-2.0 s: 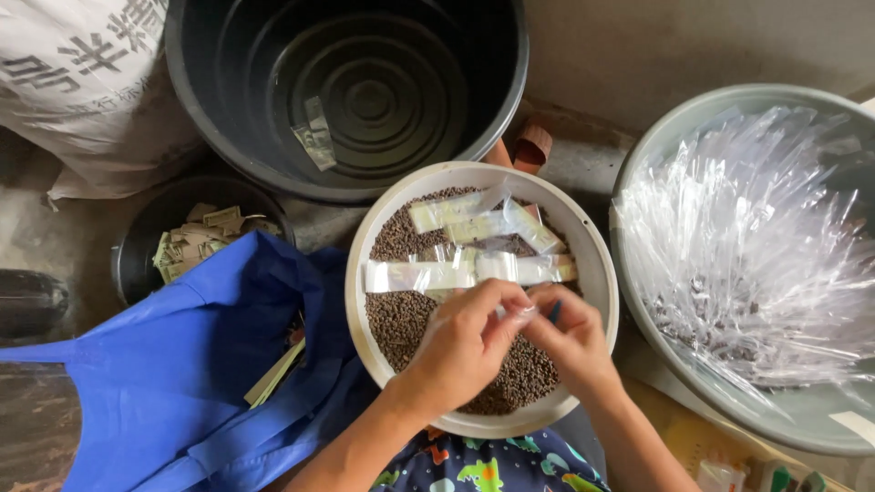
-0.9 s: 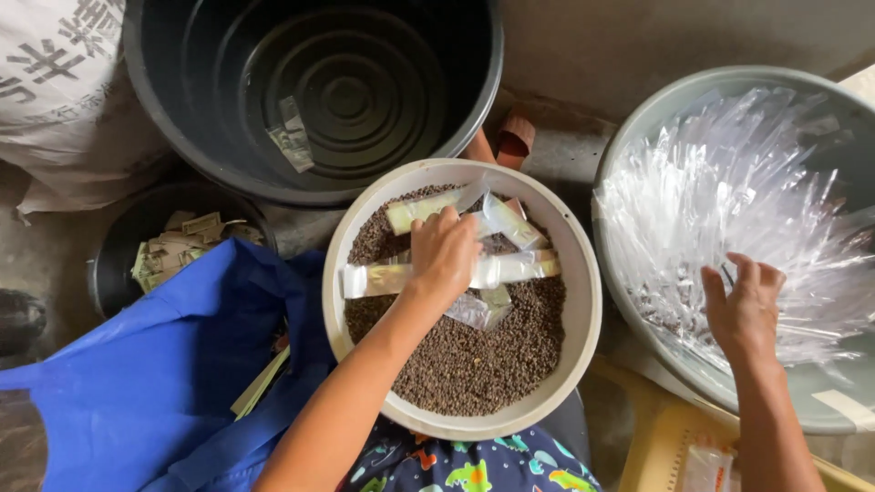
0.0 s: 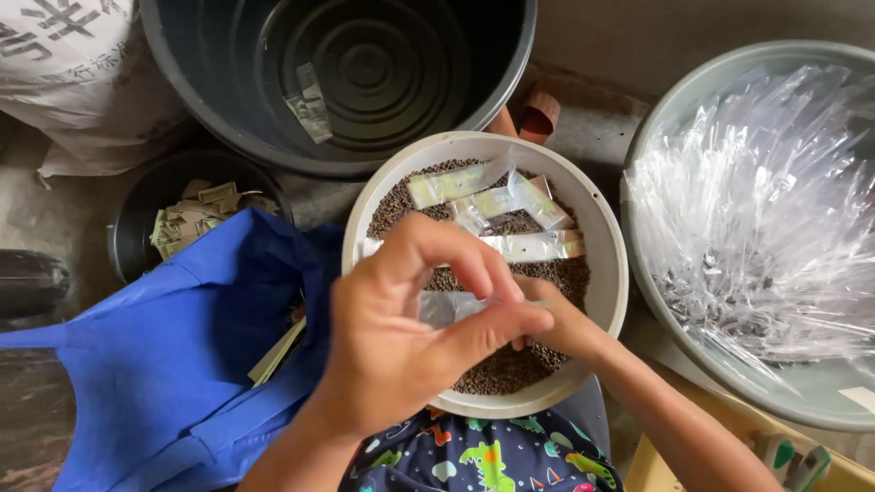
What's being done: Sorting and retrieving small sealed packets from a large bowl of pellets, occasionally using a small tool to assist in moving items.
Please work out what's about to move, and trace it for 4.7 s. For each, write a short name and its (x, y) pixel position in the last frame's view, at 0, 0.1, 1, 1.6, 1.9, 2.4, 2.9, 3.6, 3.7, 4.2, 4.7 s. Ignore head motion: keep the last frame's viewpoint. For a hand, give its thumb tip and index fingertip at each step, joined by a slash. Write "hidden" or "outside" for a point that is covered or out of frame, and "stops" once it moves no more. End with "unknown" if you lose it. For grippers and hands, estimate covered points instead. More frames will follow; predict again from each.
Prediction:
small blue plastic spoon: hidden (529, 270) hidden hidden (559, 270) (568, 294) (551, 314) (706, 286) (724, 282) (665, 277) (582, 271)
narrow clear plastic packet: (458, 307) (471, 312) (543, 302) (559, 279) (536, 287) (522, 297) (499, 243) hidden hidden hidden hidden
narrow clear plastic packet: hidden hidden hidden hidden hidden hidden hidden hidden (572, 239) (538, 309) (498, 331)
left hand: (536, 327)/(479, 292) (528, 322)/(502, 303) (610, 348)/(581, 247) (512, 292)/(544, 267) (531, 274)/(547, 259) (532, 305)/(530, 294) (469, 178)/(471, 190) (554, 248)/(556, 257) (567, 244)/(577, 238) (564, 354)/(533, 323) (545, 343)/(529, 327)
right hand: (517, 276)/(512, 288) (526, 264)/(519, 290) (549, 303)/(548, 295) (591, 275)/(572, 247) (539, 267)/(538, 267) (541, 297)/(534, 308) (527, 297)/(519, 305) (739, 262)/(736, 258) (753, 252)/(707, 258) (513, 279)/(495, 268) (597, 235)/(578, 257)

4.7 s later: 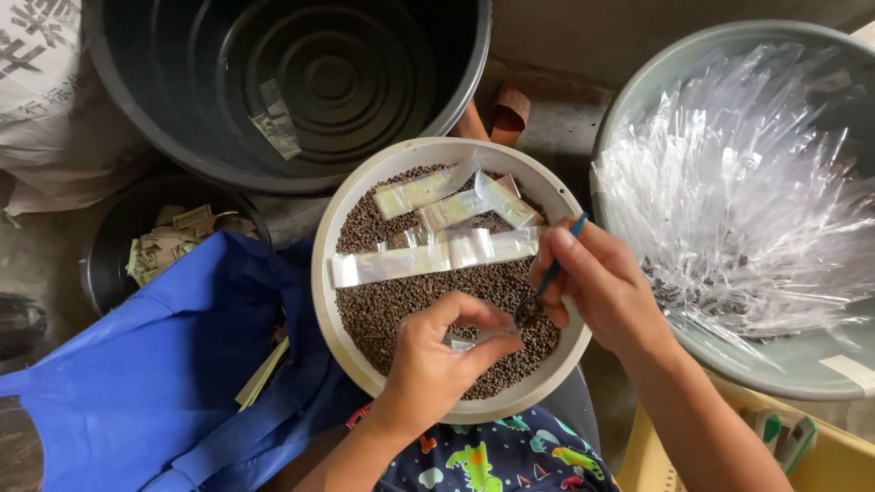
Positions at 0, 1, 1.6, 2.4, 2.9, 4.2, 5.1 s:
narrow clear plastic packet: (472, 338) (535, 285) (524, 302) (509, 304) (725, 235) hidden hidden
narrow clear plastic packet: hidden hidden hidden hidden hidden (481, 300) (463, 305)
left hand: (519, 346)/(502, 331) (465, 242)/(476, 246) (513, 315)/(521, 303) (519, 288)/(516, 297) (546, 218)/(547, 217) (521, 323)/(518, 312) (510, 314)/(491, 282)
right hand: (563, 235)/(548, 257) (545, 302)/(547, 297) (516, 268)/(530, 277) (517, 288)/(507, 287) (689, 254)/(690, 258) (488, 306)/(481, 288) (571, 265)/(546, 256)

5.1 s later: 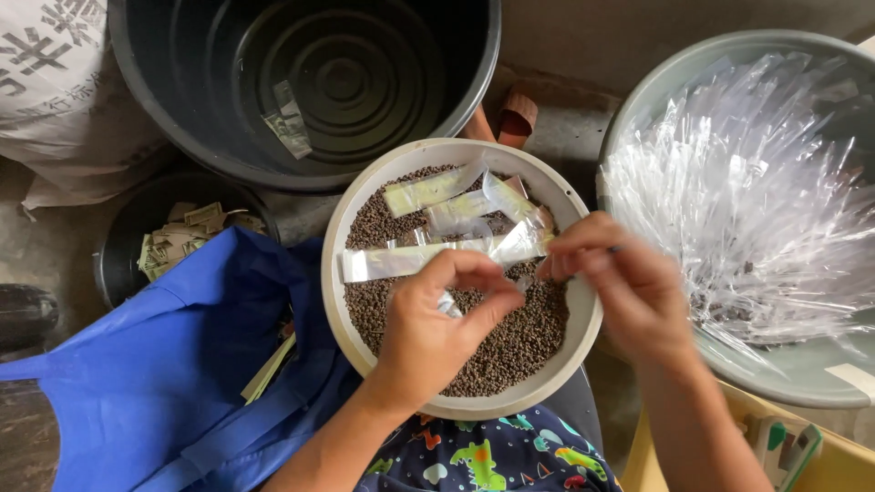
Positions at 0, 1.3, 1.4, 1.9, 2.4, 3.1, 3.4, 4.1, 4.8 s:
small blue plastic spoon: (567, 265) hidden hidden hidden hidden hidden hidden (506, 317) (587, 304)
narrow clear plastic packet: (472, 297) (481, 277) (482, 298) (479, 261) hidden hidden hidden hidden hidden
left hand: (519, 307)/(501, 275) (469, 262)/(481, 249) (486, 297)/(492, 275) (478, 248)/(482, 257) (426, 278)/(437, 278) (432, 265)/(441, 267) (426, 292)/(428, 288) (417, 284)/(432, 300) (264, 307)/(229, 295)
right hand: (579, 260)/(555, 251) (492, 271)/(492, 277) (473, 320)/(482, 310) (492, 291)/(487, 291) (736, 246)/(759, 229) (466, 304)/(471, 293) (497, 286)/(496, 275) (470, 312)/(464, 302) (638, 265)/(640, 252)

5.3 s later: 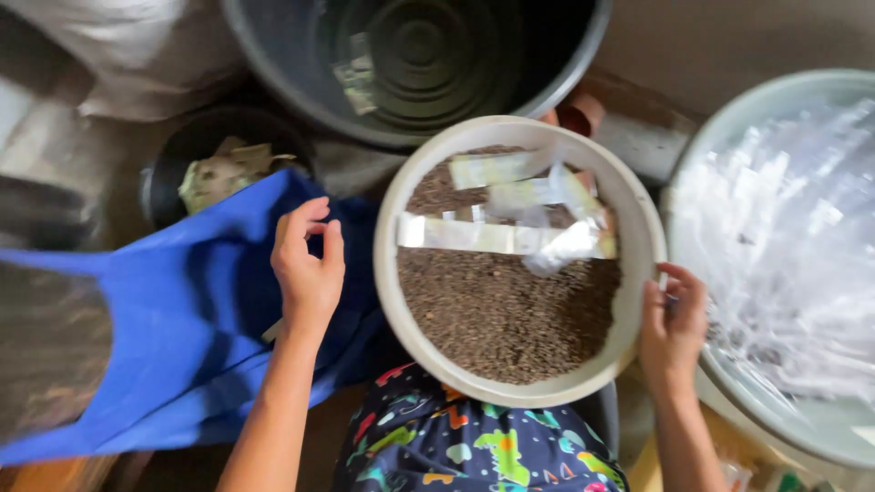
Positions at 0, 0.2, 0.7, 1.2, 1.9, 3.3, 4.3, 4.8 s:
small blue plastic spoon: (652, 310) (668, 310) (705, 311) (484, 290) (545, 320) hidden (575, 258) (569, 309)
narrow clear plastic packet: hidden hidden (571, 249) (546, 282) (479, 291) (580, 266) (553, 230) (531, 316)
left hand: (332, 224)/(328, 203) (528, 216)/(540, 206) (578, 259)/(581, 244) (554, 292)/(559, 284) (502, 261)/(506, 233) (575, 289)/(551, 249) (534, 272)/(556, 268) (527, 295)/(535, 287)
right hand: (652, 285)/(664, 269) (646, 294)/(675, 276) (691, 286)/(673, 274) (503, 286)/(494, 280) (554, 302)/(544, 251) (544, 290)/(534, 269) (550, 256)/(567, 260) (548, 317)/(548, 341)

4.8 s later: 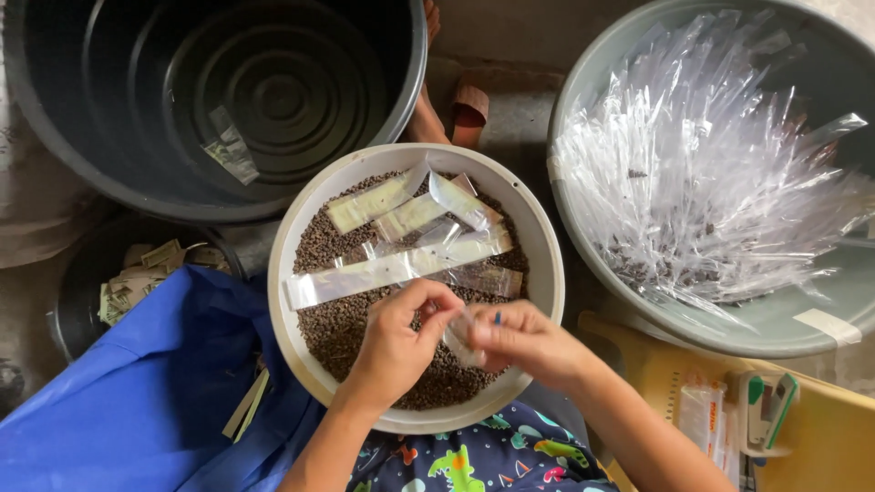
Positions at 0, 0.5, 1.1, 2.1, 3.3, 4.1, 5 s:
small blue plastic spoon: (498, 320) (526, 334) (588, 278) (494, 290) hidden (508, 309) (608, 272)
narrow clear plastic packet: (462, 336) (437, 268) hidden hidden hidden hidden hidden
narrow clear plastic packet: hidden hidden (476, 257) (397, 341) (459, 301) (447, 312) hidden
left hand: (455, 315)/(457, 308) (373, 198)/(385, 208) (489, 266)/(493, 273) (481, 354)/(457, 309) (435, 315)/(457, 306) (475, 328)/(469, 316) (491, 252)/(489, 251)
right hand: (479, 334)/(485, 357) (492, 331)/(495, 332) (610, 247)/(581, 263) (499, 267)/(486, 283) (472, 298)/(468, 296) (465, 305)/(466, 267) (635, 239)/(590, 252)

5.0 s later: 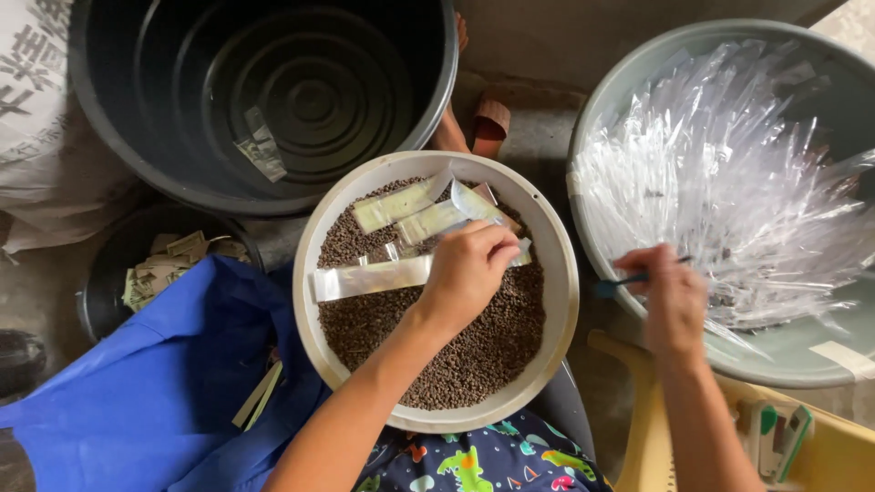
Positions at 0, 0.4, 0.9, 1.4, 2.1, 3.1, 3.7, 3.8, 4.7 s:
small blue plastic spoon: (634, 279) (503, 270) (486, 281) (472, 291) hidden (514, 265) (517, 316) (516, 305) hidden
narrow clear plastic packet: (517, 250) (446, 278) (489, 316) (393, 340) (441, 302) (488, 276) (467, 319) (473, 309) hidden
left hand: (520, 251)/(518, 250) (483, 274)/(492, 272) (496, 324)/(508, 317) (438, 359)/(386, 345) (471, 318)/(428, 290) (483, 303)/(495, 307) (466, 305)/(466, 296) (489, 319)/(487, 311) (450, 280)/(463, 280)
right hand: (665, 247)/(616, 258) (479, 279)/(473, 274) (492, 326)/(461, 296) (471, 271)/(469, 297) (495, 299)/(477, 279) (489, 268)/(502, 269) (489, 323)/(490, 341) (487, 304)/(485, 312) (692, 242)/(720, 223)

